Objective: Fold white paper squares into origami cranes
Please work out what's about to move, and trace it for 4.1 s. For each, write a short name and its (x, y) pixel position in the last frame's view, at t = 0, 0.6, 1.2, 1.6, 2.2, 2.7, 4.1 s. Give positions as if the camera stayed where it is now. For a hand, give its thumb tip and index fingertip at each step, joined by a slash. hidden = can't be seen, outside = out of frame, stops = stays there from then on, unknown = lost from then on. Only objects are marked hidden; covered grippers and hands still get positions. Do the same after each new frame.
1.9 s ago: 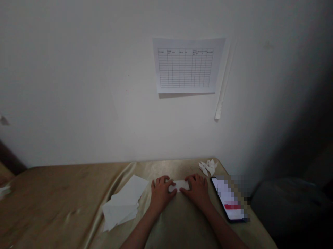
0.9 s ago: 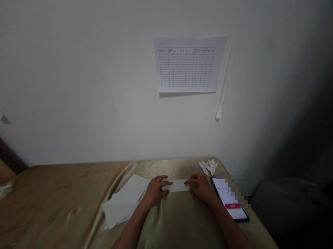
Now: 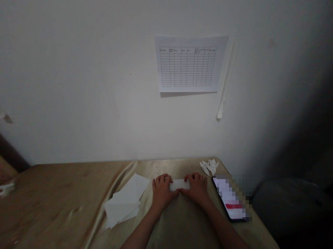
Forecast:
left hand: (177, 191)/(172, 183) (172, 192)/(172, 182) (167, 192)/(172, 183) (173, 191)/(172, 183) (177, 190)/(173, 181) (175, 191)/(173, 181) (170, 192)/(172, 179)
right hand: (180, 190)/(186, 181) (186, 190)/(186, 181) (193, 190)/(186, 182) (186, 190)/(186, 181) (181, 190)/(186, 181) (187, 190)/(186, 181) (190, 189)/(188, 177)

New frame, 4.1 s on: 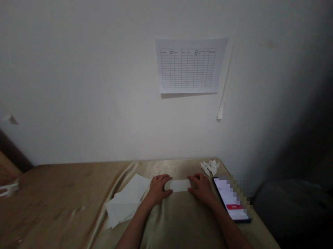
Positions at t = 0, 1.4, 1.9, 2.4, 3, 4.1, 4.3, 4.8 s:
white paper square: (179, 185) (180, 186) (180, 193) (178, 191) (178, 190) (181, 190) stops
left hand: (171, 192)/(172, 179) (172, 181)/(174, 180) (174, 199)/(176, 189) (171, 187)/(173, 183) (173, 190)/(178, 183) (177, 194)/(178, 189) stops
right hand: (191, 189)/(189, 178) (189, 184)/(188, 187) (188, 195)/(184, 186) (192, 195)/(182, 189) (188, 194)/(183, 188) (188, 186)/(185, 185) (188, 184)/(185, 185) (186, 190)/(186, 188)

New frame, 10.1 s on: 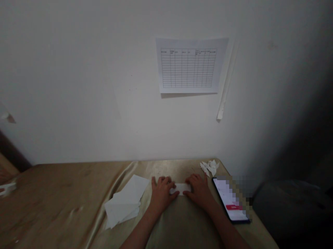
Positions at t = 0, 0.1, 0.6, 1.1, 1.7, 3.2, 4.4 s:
left hand: (178, 193)/(176, 188) (178, 193)/(176, 188) (178, 195)/(175, 187) (170, 195)/(174, 187) (167, 196)/(172, 187) (178, 194)/(174, 185) (169, 196)/(173, 187)
right hand: (185, 192)/(185, 185) (185, 192)/(185, 187) (181, 193)/(185, 186) (188, 194)/(185, 186) (192, 196)/(186, 187) (183, 194)/(182, 184) (190, 193)/(183, 185)

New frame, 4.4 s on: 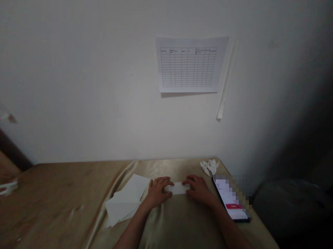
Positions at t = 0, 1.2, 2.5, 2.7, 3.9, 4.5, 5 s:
left hand: (169, 195)/(173, 186) (170, 195)/(173, 184) (170, 196)/(172, 183) (170, 197)/(172, 183) (174, 196)/(175, 185) (175, 198)/(176, 187) (175, 199)/(175, 187)
right hand: (190, 193)/(183, 184) (187, 193)/(182, 182) (189, 198)/(184, 181) (189, 197)/(183, 182) (183, 195)/(182, 193) (186, 190)/(186, 192) (185, 187)/(185, 189)

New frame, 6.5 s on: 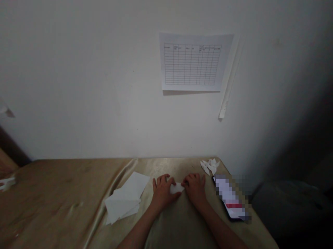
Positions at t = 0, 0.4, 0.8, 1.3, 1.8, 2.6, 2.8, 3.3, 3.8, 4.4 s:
right hand: (184, 183)/(184, 184) (184, 183)/(184, 184) (185, 183)/(184, 183) (185, 184)/(184, 182) (190, 183)/(186, 180) (191, 183)/(188, 182) (190, 184)/(188, 181) (185, 189)/(186, 182) (181, 193)/(185, 183) (184, 189)/(185, 183)

